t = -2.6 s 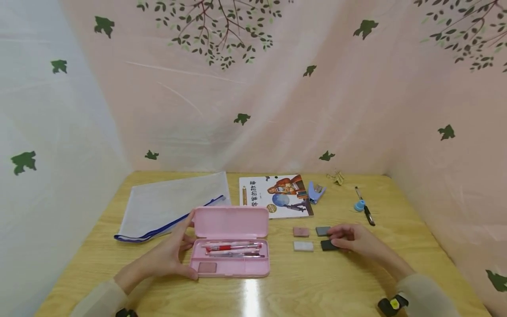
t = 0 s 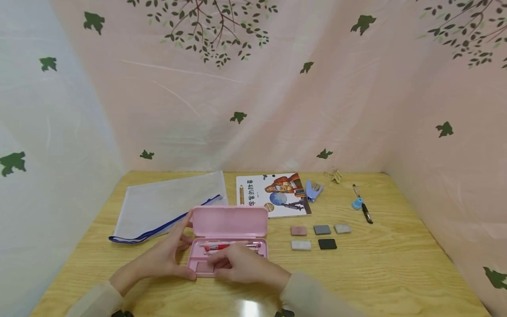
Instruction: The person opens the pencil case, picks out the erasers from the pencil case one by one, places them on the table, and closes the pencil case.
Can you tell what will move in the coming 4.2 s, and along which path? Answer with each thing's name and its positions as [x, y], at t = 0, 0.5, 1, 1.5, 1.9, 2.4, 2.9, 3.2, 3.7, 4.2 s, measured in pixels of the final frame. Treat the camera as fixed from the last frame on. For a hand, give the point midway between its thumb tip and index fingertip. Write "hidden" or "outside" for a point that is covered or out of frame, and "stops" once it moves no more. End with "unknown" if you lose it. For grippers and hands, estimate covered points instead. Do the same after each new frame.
pink eraser: [204, 267] [202, 267] [202, 267] [208, 266] [231, 265] [295, 250] [351, 237] [354, 246] [351, 245] [349, 242]
right hand: [211, 268] [206, 269] [204, 266] [212, 263] [236, 257] [302, 241] [357, 232] [359, 237] [354, 233] [351, 232]

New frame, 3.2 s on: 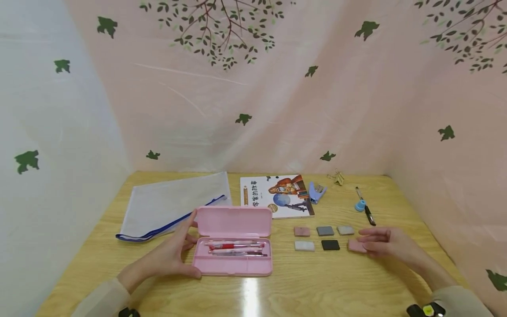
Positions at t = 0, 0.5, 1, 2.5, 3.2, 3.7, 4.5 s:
pink pencil case: [234, 241] [233, 241] [234, 241] [234, 244] [234, 245] [232, 253] [232, 254]
left hand: [200, 239] [201, 238] [199, 238] [200, 239] [201, 241] [196, 243] [200, 251]
right hand: [362, 238] [357, 235] [354, 233] [284, 219] [276, 221] [271, 238] [266, 248]

